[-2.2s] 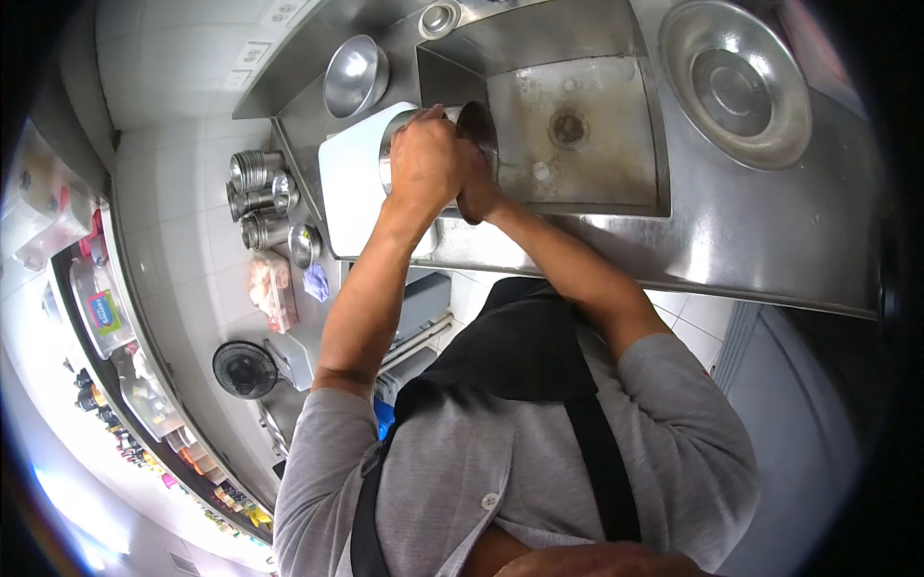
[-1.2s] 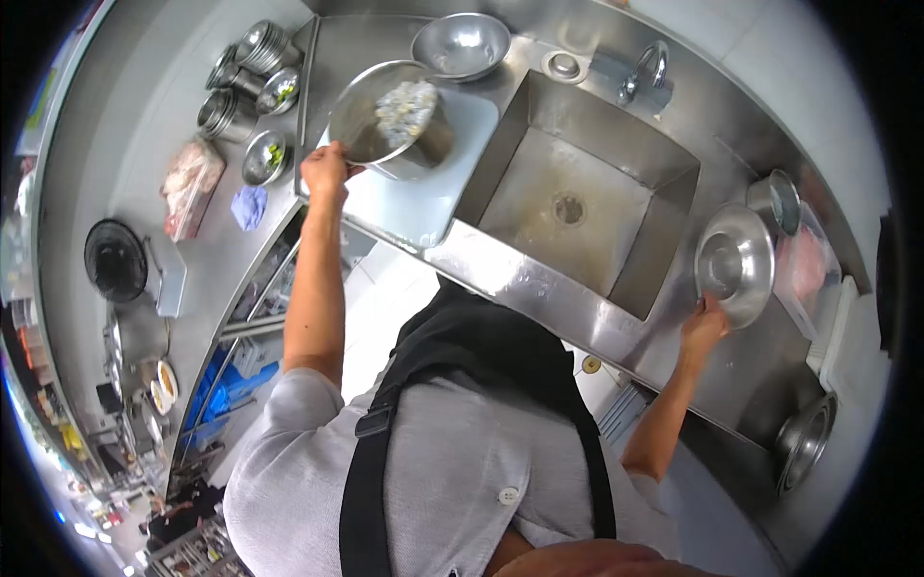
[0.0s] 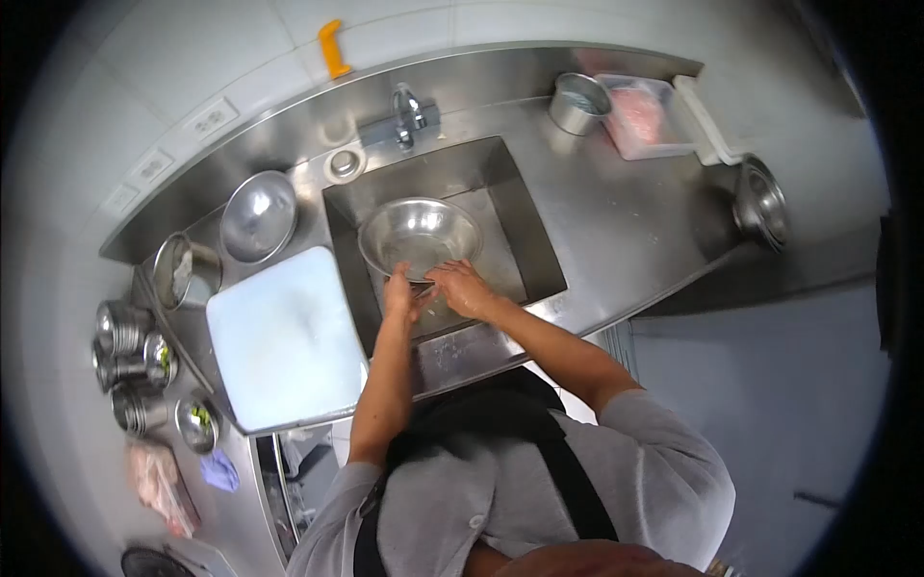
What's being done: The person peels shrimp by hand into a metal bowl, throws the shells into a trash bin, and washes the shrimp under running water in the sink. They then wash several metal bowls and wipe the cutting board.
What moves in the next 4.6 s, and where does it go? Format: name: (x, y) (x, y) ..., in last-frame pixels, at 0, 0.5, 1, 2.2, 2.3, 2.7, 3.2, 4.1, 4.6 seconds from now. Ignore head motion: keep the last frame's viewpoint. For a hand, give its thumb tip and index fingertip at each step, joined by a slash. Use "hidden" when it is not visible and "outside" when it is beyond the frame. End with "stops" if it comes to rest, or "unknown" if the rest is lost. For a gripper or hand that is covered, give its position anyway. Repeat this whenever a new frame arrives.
wide shallow steel bowl: (420, 241) (440, 249) (437, 214) (467, 241) (459, 228) (438, 238) (416, 253) (438, 234) (445, 247)
blue-green sponge: (580, 101) (580, 101) hidden (445, 205) (433, 225) (481, 186) (479, 193) hidden hidden
left hand: (407, 259)/(411, 265) (420, 267)/(411, 270) (425, 209)/(420, 209) (422, 225)/(415, 241) (423, 215)/(410, 225) (417, 274)/(424, 275) (408, 274)/(410, 271) (430, 195)/(423, 200) (421, 200)/(434, 204)
right hand: (439, 293)/(430, 276) (490, 99)/(483, 91) (576, 89)/(584, 83) (447, 221)/(447, 207) (433, 239)/(433, 222) (474, 196)/(477, 180) (484, 203)/(479, 191) (438, 211)/(441, 209) (473, 250)/(472, 252)

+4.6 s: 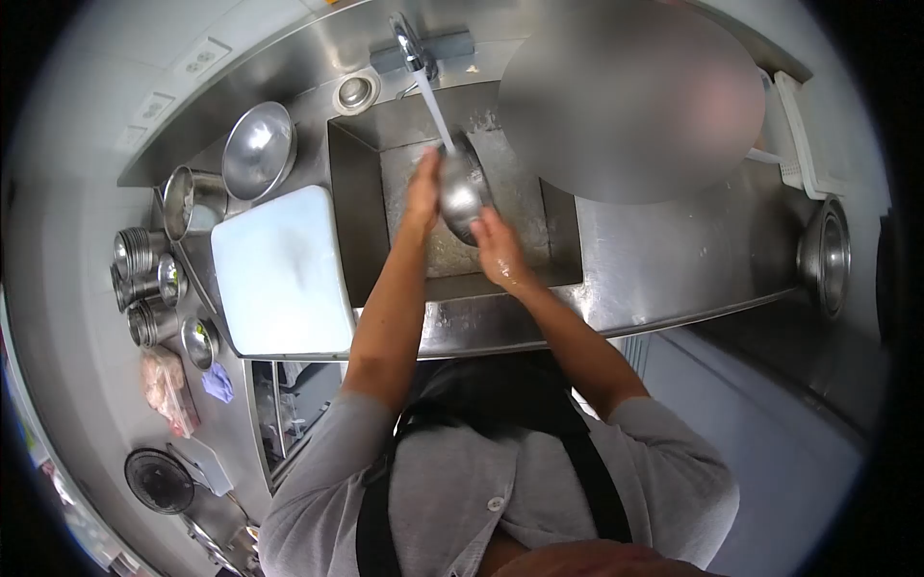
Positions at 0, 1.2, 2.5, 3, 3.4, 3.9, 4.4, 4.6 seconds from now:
wide shallow steel bowl: (462, 193) (461, 159) (843, 247) (832, 257) stops
left hand: (428, 148)/(449, 149) (397, 125)/(429, 126) (372, 91)/(386, 101) (375, 83)/(383, 87) (399, 88)/(400, 80) (189, 231)/(197, 231) (209, 294)/(193, 289) (242, 324)/(216, 324)
right hand: (476, 220)/(475, 219) (432, 154)/(436, 142) (852, 247)/(856, 241) (450, 135)/(439, 139) (443, 131)/(447, 145) (471, 242)/(476, 235) outside outside

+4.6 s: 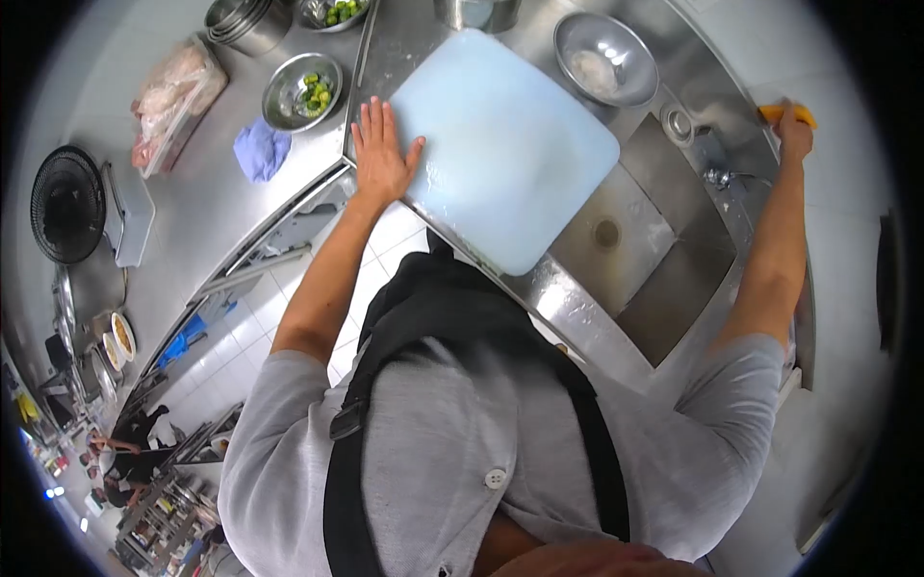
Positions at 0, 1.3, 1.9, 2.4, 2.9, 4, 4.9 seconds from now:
orange-handled knife: (780, 114) (793, 274) (780, 280) (648, 138) (541, 142) stops
small steel scrap bowl: (302, 92) (302, 92) (302, 92) (302, 92) (302, 92) (302, 92) (313, 254)
left hand: (421, 141)/(386, 105) (539, 105)/(509, 63) (453, 142)/(415, 103) (583, 272)/(586, 254) (411, 108)/(395, 86) (312, 195)/(320, 194) (332, 204)/(341, 202)
right hand: (782, 97)/(787, 121) (831, 272)/(833, 259) (816, 297)/(821, 283) (683, 170)/(693, 161) (586, 165)/(603, 147) (357, 157)/(347, 129) (348, 263)/(335, 251)

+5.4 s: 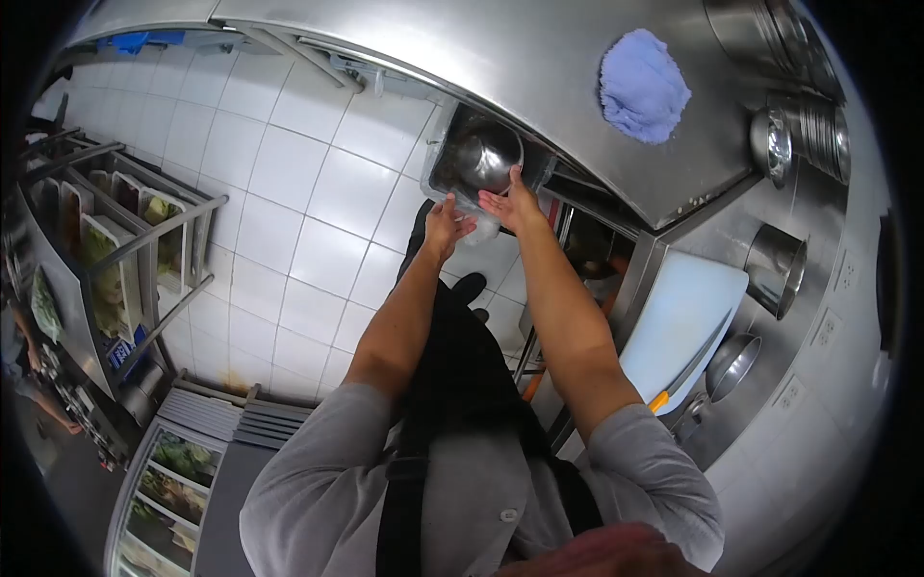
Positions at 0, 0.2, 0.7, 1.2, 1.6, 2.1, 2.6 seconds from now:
small steel scrap bowl: (482, 156) (514, 162) (519, 184) (615, 355) (665, 447) (624, 452) (627, 449)
left hand: (450, 193)/(452, 203) (450, 192)/(457, 202) (459, 162)/(470, 169) (552, 252)/(559, 268) (675, 454)/(661, 458) (639, 452)/(635, 451) (638, 451)/(641, 442)
right hand: (512, 163)/(498, 183) (535, 163)/(517, 180) (522, 223)/(533, 228) (601, 406)/(618, 397) (647, 467)/(659, 466) (635, 447)/(637, 445) (618, 457)/(624, 451)

